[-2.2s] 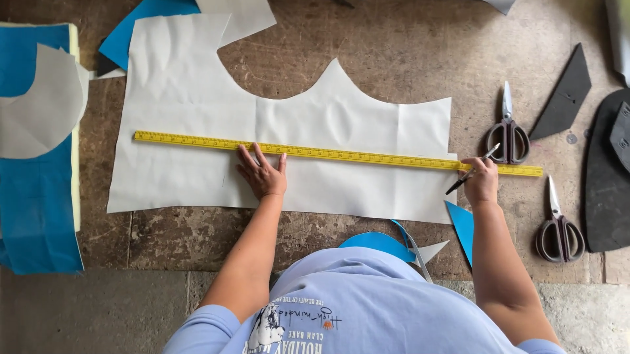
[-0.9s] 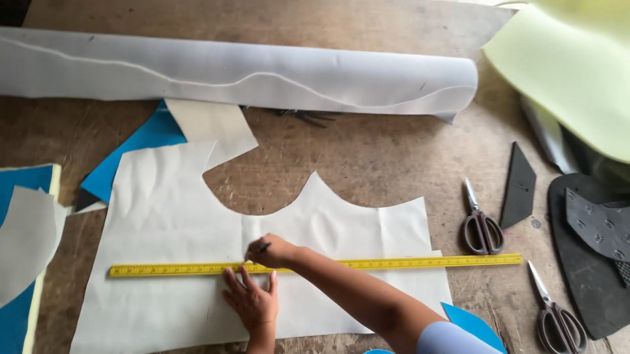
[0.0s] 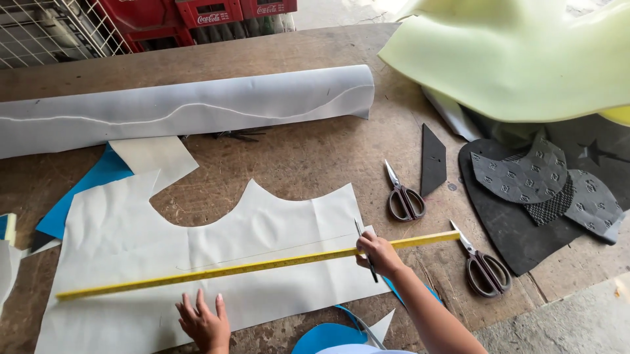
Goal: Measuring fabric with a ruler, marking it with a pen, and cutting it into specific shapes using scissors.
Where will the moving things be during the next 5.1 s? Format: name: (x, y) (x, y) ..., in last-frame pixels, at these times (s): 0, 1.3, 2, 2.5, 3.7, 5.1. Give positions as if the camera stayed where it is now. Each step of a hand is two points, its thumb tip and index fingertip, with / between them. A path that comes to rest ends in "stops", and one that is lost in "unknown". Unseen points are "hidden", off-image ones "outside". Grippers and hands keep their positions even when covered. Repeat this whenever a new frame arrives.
long yellow ruler: (261, 265) (433, 172) stops
black and silver pen: (365, 251) (393, 241) stops
large scissors with dark handles: (400, 191) (396, 185) (287, 316) outside outside (175, 318)
large white fabric sheet with curved cutouts: (202, 256) (202, 256) (202, 256) (202, 256) (192, 256) (184, 263)
left hand: (219, 296)/(197, 290) (227, 344)/(208, 334) (173, 335)/(167, 325) (170, 346)/(164, 325) (156, 340)/(156, 340) (137, 351)/outside
right hand: (359, 255)/(360, 249) (399, 207)/(403, 188) (278, 342)/(281, 328) outside outside (153, 307)/(176, 321)

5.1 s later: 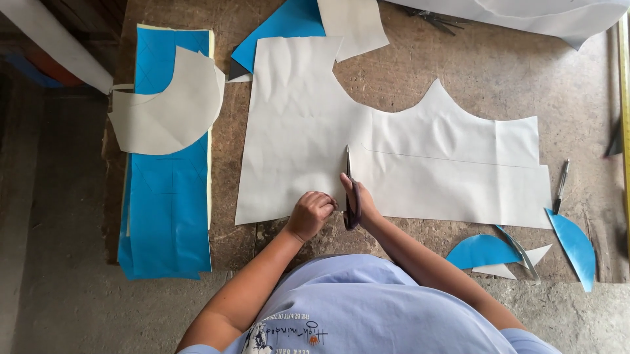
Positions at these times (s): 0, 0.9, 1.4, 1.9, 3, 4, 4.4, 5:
large scissors with dark handles: (350, 189) (591, 201) (616, 177) (614, 174) (590, 181) (550, 186) (539, 183) (523, 182)
large white fabric sheet with curved cutouts: (369, 143) (362, 149) (362, 149) (348, 160) (366, 162) (388, 161) (401, 163) (409, 164)
left hand: (336, 205)/(331, 210) (450, 219)/(448, 215) (537, 213)/(526, 209) (527, 193)/(523, 197) (548, 208)/(541, 209) (584, 215)/(571, 216) (600, 219)/(585, 219) (611, 224)/(596, 228)
right hand: (341, 173)/(345, 192) (578, 201)/(580, 208) (611, 186)/(618, 190) (614, 184)/(612, 187) (593, 191)/(582, 189) (549, 194)/(540, 192) (539, 193)/(529, 190) (522, 191)/(516, 189)

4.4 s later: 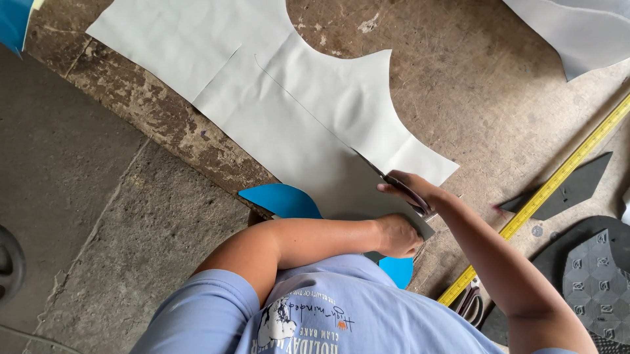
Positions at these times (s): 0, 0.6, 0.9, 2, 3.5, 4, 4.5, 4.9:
large scissors with dark handles: (391, 181) (371, 167) (358, 153) (307, 119) (393, 126) (382, 161) (368, 207) (352, 256)
large white fabric sheet with curved cutouts: (271, 74) (274, 76) (276, 72) (258, 46) stops
long rectangular fabric strip, white with a blue side: hidden hidden hidden (319, 169) hidden (236, 146) (306, 125) (204, 140)
left hand: (417, 249)/(410, 243) (419, 256)/(408, 254) (419, 260)/(409, 258) (425, 275)/(429, 277) unknown
right hand: (379, 187)/(383, 185) (358, 170)/(366, 173) (343, 160)/(352, 157) (293, 125)/(312, 131) (394, 137)/(382, 112) unknown

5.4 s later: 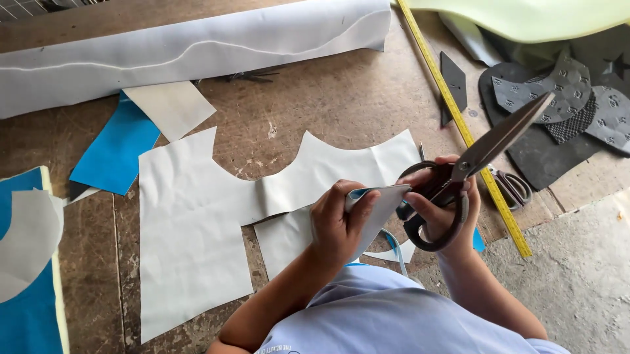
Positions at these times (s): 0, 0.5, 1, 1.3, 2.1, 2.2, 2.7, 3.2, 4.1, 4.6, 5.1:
large scissors with dark handles: (460, 174) (427, 166) (429, 169) (433, 171) (467, 184) (473, 184) (442, 194) (411, 212) (384, 215) (578, 141) (397, 206)
long rectangular fabric strip, white with a blue side: (359, 226) (349, 217) (353, 215) (355, 220) (376, 227) (381, 226) (358, 215) (346, 235) (361, 296) (498, 121) (359, 175)
left hand: (373, 199)/(363, 194) (339, 187)/(341, 180) (336, 180)/(344, 179) (338, 183)/(349, 180) (373, 201)/(368, 189) (378, 199)/(374, 186) (359, 177)/(363, 176) (369, 195)/(371, 195) (362, 264)/(381, 271) (332, 234)/(340, 191) (351, 184)/(343, 157)
right hand: (405, 196)/(439, 163) (381, 190)/(405, 158) (384, 189)/(408, 159) (386, 192)/(411, 162) (416, 199)/(444, 173) (419, 199)/(449, 172) (396, 216)/(417, 187) (392, 232)/(406, 200) (365, 237)/(373, 210) (520, 138)/(551, 127) (377, 221)/(385, 193)

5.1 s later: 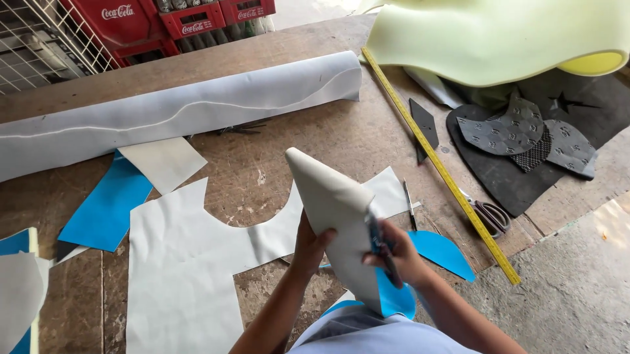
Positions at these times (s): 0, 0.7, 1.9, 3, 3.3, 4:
large scissors with dark handles: (379, 244) (380, 218) (419, 225) (415, 235) (396, 235) (387, 250)
long rectangular fabric strip, white with a blue side: (340, 216) (339, 242) (339, 253) (337, 255) (332, 258) (341, 278)
left hand: (333, 225)/(324, 201) (339, 237)/(331, 199) (306, 227)/(314, 215) (304, 223)/(317, 218) (318, 217)/(326, 217) (351, 242)/(351, 242)
right hand: (361, 260)/(366, 232) (351, 230)/(368, 209) (368, 229)/(397, 213) (364, 236)/(393, 222) (369, 253)/(377, 223) (371, 266)/(374, 236)

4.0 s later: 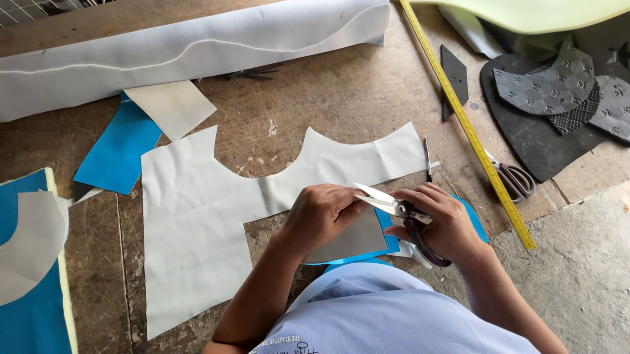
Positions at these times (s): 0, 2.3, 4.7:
large scissors with dark handles: (404, 210) (523, 22) hidden
large white fabric sheet with curved cutouts: (234, 200) (483, 8) hidden
long rectangular fabric strip, white with a blue side: (352, 236) (189, 125) (238, 191)
left hand: (366, 199)/(365, 200) (230, 272)/(245, 262) (314, 250)/(315, 237)
right hand: (385, 225)/(391, 195) (513, 27)/(509, 36) unknown

